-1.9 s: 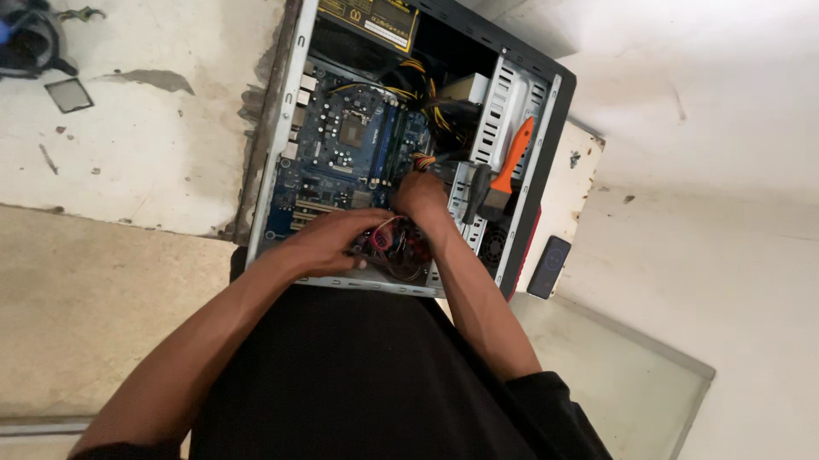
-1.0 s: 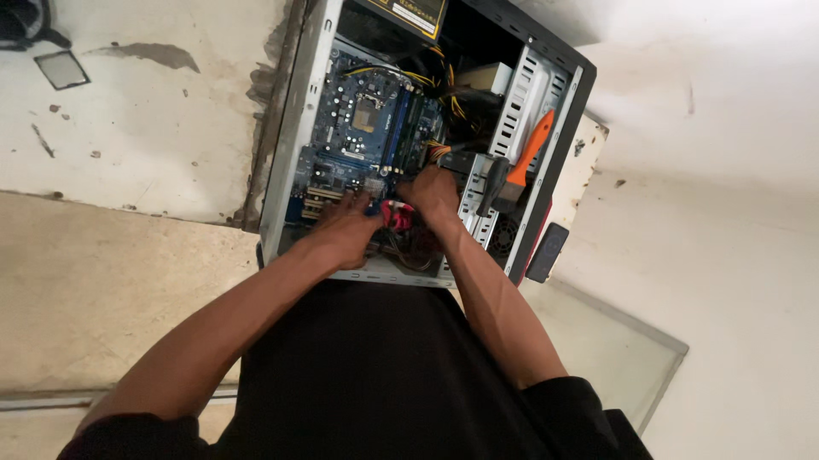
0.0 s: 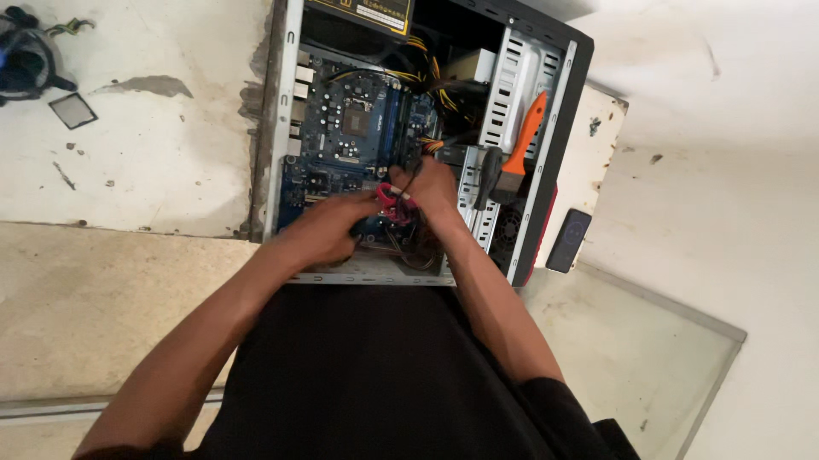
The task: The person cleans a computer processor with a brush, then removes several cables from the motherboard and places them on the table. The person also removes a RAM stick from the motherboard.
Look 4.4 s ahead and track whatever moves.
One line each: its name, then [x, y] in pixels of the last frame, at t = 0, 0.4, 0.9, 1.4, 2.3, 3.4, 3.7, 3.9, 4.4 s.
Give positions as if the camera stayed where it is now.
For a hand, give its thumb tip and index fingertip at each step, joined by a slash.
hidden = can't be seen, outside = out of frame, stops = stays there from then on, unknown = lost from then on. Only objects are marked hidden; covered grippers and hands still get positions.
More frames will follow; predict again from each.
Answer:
black coiled SATA cable: [409, 181] [355, 200] [375, 235] [264, 106] outside [111, 94] stops
pinkish-red loosely coiled SATA cable: [392, 201] [392, 201] [392, 201] [392, 201] [392, 201] [418, 206] [394, 196] [390, 193] [371, 155]
left hand: [343, 235]/[389, 206] [327, 178]/[389, 143] [412, 159]/[403, 130] [263, 98]/[268, 74] outside [398, 209]/[393, 201] [375, 177]/[372, 180] [369, 184]/[366, 185] [383, 201]/[383, 187]
right hand: [389, 168]/[405, 180] [436, 99]/[436, 115] [415, 116]/[422, 141] [444, 155]/[433, 157] [426, 230]/[429, 220] [426, 224]/[424, 219] [433, 229]/[435, 221] [427, 221]/[436, 204] [411, 193]/[419, 197]

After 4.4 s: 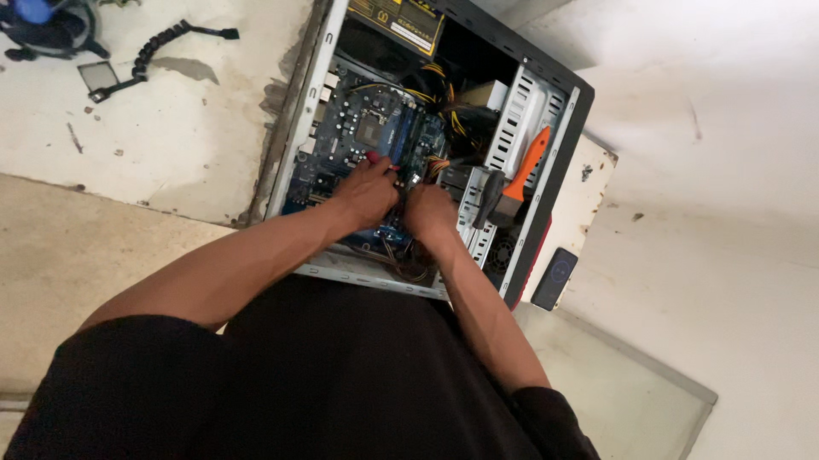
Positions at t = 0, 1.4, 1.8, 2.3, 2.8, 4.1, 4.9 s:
black coiled SATA cable: [412, 187] [475, 220] [448, 163] [177, 17] [182, 33] [174, 39] [174, 39]
pinkish-red loosely coiled SATA cable: [379, 162] [408, 215] [396, 204] [377, 186] [377, 186] [377, 186] [386, 166]
left hand: [383, 209]/[385, 196] [406, 219]/[410, 185] [435, 203]/[435, 167] outside [153, 37]/[159, 28] [381, 232]/[378, 231] [385, 253]/[373, 259]
right hand: [412, 205]/[419, 211] [454, 179]/[459, 173] [416, 162]/[407, 166] [411, 199]/[412, 187] [401, 219]/[410, 215] [401, 209]/[413, 208] [395, 187]/[411, 191]

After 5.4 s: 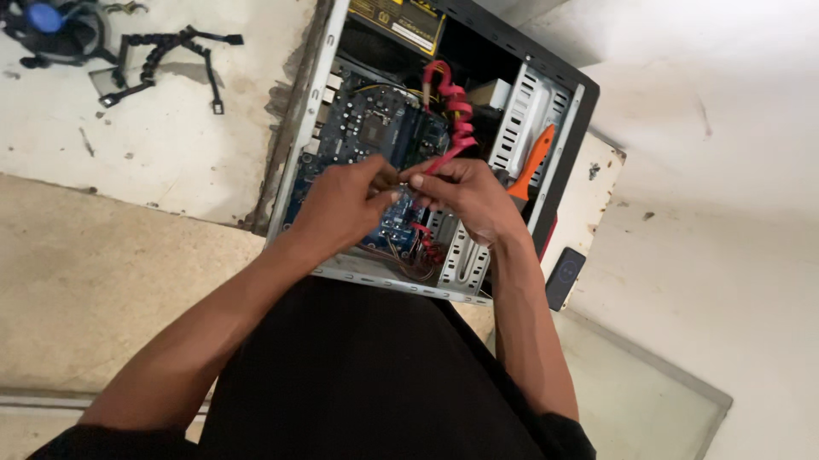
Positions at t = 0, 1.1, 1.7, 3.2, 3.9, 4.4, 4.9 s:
pinkish-red loosely coiled SATA cable: [454, 112] [423, 66] [91, 38] [115, 37] stops
red tightly coiled SATA cable: [429, 248] [429, 248] [429, 248] hidden [411, 199] [441, 143] [38, 105]
left hand: [395, 190]/[396, 174] [381, 156]/[383, 138] [131, 74]/[117, 78] [413, 200]/[410, 209] [403, 210]/[414, 198] [438, 167]/[446, 151] outside/[48, 1]
right hand: [410, 180]/[403, 174] [405, 167]/[388, 127] [422, 212]/[417, 220] [400, 227]/[417, 223] [412, 191]/[413, 194] [476, 144]/[469, 111] [483, 196]/[478, 183]

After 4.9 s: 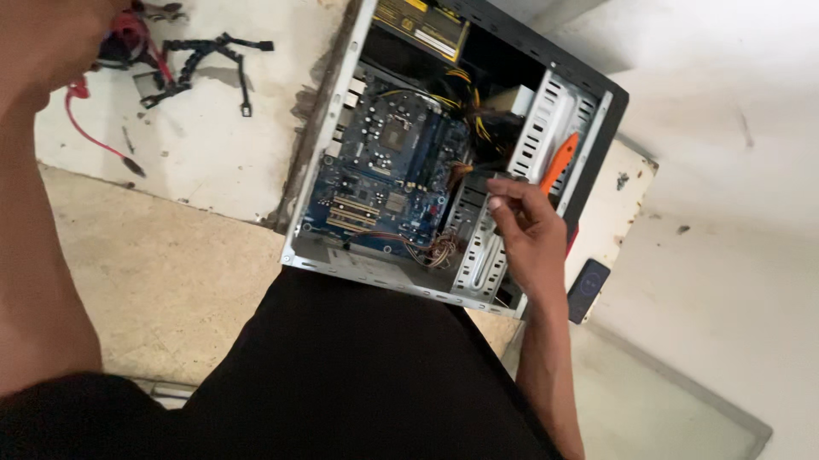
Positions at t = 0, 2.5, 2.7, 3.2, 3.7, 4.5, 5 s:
red tightly coiled SATA cable: [79, 102] [201, 93] stops
bundle of thin multicolored wires: [435, 250] [435, 250] [435, 250] [445, 230] [428, 255] [394, 245] [397, 256]
left hand: outside/[93, 7] [627, 213]/[666, 174] [423, 218]/[424, 205] [418, 221]/[408, 212] [399, 265]/[398, 258] [391, 204]/[388, 205] [388, 212]/[389, 222]
right hand: [495, 199]/[490, 186] [558, 219]/[553, 214] [561, 220]/[558, 216] [560, 217]/[555, 213] [550, 214]/[547, 207] [399, 225]/[402, 228] [403, 241]/[409, 250]

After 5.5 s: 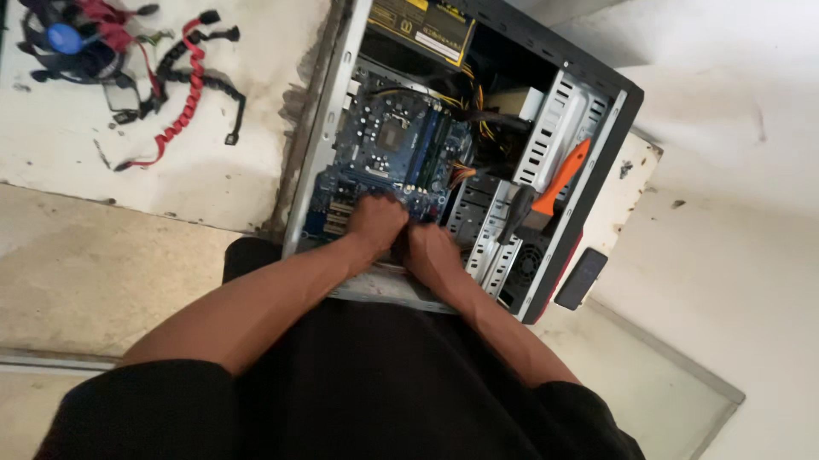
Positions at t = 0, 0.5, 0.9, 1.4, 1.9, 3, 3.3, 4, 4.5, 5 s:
bundle of thin multicolored wires: [401, 253] [402, 251] [402, 252] [401, 251] [432, 262] [395, 233] [412, 264] [423, 229] [414, 230] [420, 232]
left hand: [391, 217]/[392, 225] [393, 208]/[395, 216] [398, 210]/[398, 211] [392, 212]/[390, 219] [373, 241]/[377, 245] [380, 229]/[382, 226] [377, 215]/[391, 208] [344, 158]/[350, 135] [343, 157]/[348, 138] [365, 191]/[366, 160]
right hand: [406, 250]/[413, 244] [410, 248]/[412, 236] [406, 246]/[410, 244] [403, 249]/[409, 237] [431, 230]/[434, 217] [390, 223]/[385, 201] [401, 262]/[394, 256] [335, 253]/[336, 245] [307, 238]/[313, 233] [321, 243]/[317, 235]

